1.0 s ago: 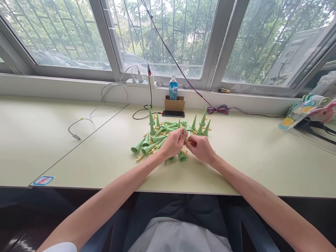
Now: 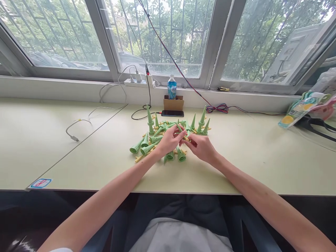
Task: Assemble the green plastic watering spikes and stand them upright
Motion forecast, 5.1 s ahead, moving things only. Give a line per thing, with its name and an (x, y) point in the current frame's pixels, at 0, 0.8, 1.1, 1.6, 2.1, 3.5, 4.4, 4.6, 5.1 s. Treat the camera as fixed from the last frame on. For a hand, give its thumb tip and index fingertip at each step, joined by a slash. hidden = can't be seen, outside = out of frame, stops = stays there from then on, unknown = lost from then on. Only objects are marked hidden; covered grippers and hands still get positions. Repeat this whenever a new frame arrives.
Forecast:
left hand: (188, 131)/(185, 134) (189, 132)/(185, 134) (187, 129)/(185, 134) (189, 132)/(186, 134) (189, 133)/(184, 135) (191, 134)/(185, 143) (184, 131)/(183, 133) stops
right hand: (184, 141)/(193, 147) (184, 141)/(191, 148) (184, 141)/(191, 148) (184, 142)/(190, 148) (185, 142)/(191, 148) (186, 142)/(189, 144) (201, 127)/(204, 131) (202, 127)/(207, 133) (201, 127)/(205, 134)

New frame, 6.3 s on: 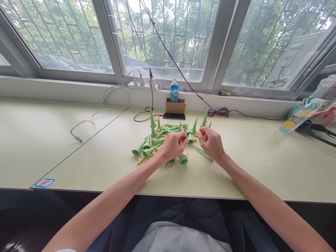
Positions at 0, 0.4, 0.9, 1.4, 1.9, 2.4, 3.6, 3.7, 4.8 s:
left hand: (188, 140)/(187, 143) (190, 148)/(190, 152) (191, 147)/(189, 153) (191, 148)/(189, 154) (191, 149)/(190, 154) stops
right hand: (200, 133)/(199, 133) (198, 133)/(194, 132) (194, 137)/(186, 133) (195, 135)/(186, 132) (197, 131)/(191, 129) (195, 132)/(192, 133) (196, 136)/(192, 135) (197, 134)/(193, 133) (200, 137)/(196, 137)

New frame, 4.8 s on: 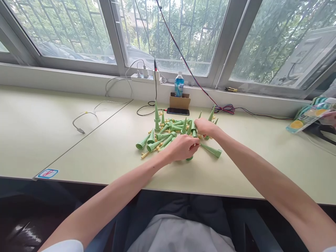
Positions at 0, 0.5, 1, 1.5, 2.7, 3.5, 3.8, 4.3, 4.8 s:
left hand: (197, 145)/(196, 151) (197, 145)/(196, 151) (197, 145)/(196, 151) (197, 146)/(196, 151) (198, 147)/(196, 151) (199, 153)/(193, 157) stops
right hand: (204, 133)/(199, 133) (203, 133)/(200, 134) (203, 133)/(199, 134) (203, 136)/(198, 135) (199, 135)/(197, 134) (198, 132)/(196, 131) (191, 131)/(189, 128) (194, 132)/(191, 129) (197, 129)/(193, 126)

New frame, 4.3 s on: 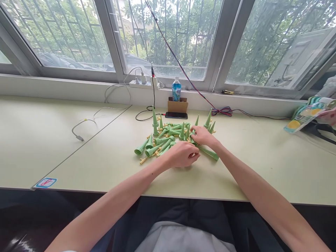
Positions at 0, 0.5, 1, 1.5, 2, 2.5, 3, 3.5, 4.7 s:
green plastic watering spike: hidden hidden hidden hidden (190, 122) (189, 112) (198, 114) (192, 135) (181, 125)
left hand: (197, 155)/(190, 160) (197, 154)/(190, 160) (198, 155)/(190, 160) (197, 155)/(191, 161) (198, 155)/(191, 161) (198, 155)/(190, 160) (193, 142)/(189, 149) (193, 138)/(193, 133) (191, 129)/(184, 135)
right hand: (193, 135)/(190, 132) (196, 132)/(192, 129) (196, 135)/(192, 132) (192, 126)/(188, 123) (189, 129)/(187, 125) (189, 116)/(188, 110) (198, 117)/(204, 106) (196, 127)/(201, 127) (190, 144)/(192, 148)

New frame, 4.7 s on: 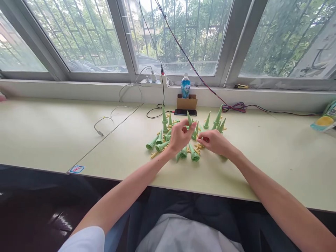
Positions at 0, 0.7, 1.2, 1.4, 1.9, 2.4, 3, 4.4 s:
small yellow valve: (199, 146) (199, 146) (199, 146) (196, 145) (200, 144) (200, 144) (197, 133) (197, 132)
right hand: (199, 140)/(201, 144) (200, 144)/(199, 147) (200, 146)/(198, 148) (199, 145)/(198, 149) (202, 147)/(198, 148) (200, 147)/(200, 150) (198, 134)/(200, 137) (198, 133)/(196, 136)

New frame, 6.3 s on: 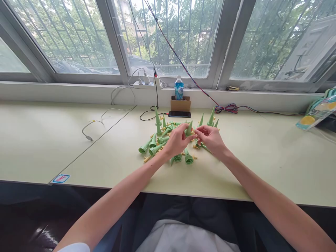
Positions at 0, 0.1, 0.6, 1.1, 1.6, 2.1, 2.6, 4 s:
green plastic watering spike: (189, 130) (189, 130) (185, 129) (183, 128) (183, 129) (185, 130) (186, 131) (195, 138)
left hand: (197, 135)/(192, 133) (197, 135)/(191, 134) (196, 131)/(190, 133) (194, 130)/(188, 134) (194, 129)/(187, 137) (194, 130)/(186, 139) (195, 130)/(193, 134) (197, 133)/(192, 132)
right hand: (194, 130)/(195, 134) (194, 130)/(195, 134) (193, 131)/(193, 134) (192, 134)/(193, 139) (191, 136)/(193, 141) (191, 135)/(195, 144) (192, 131)/(195, 142) (198, 129)/(202, 139)

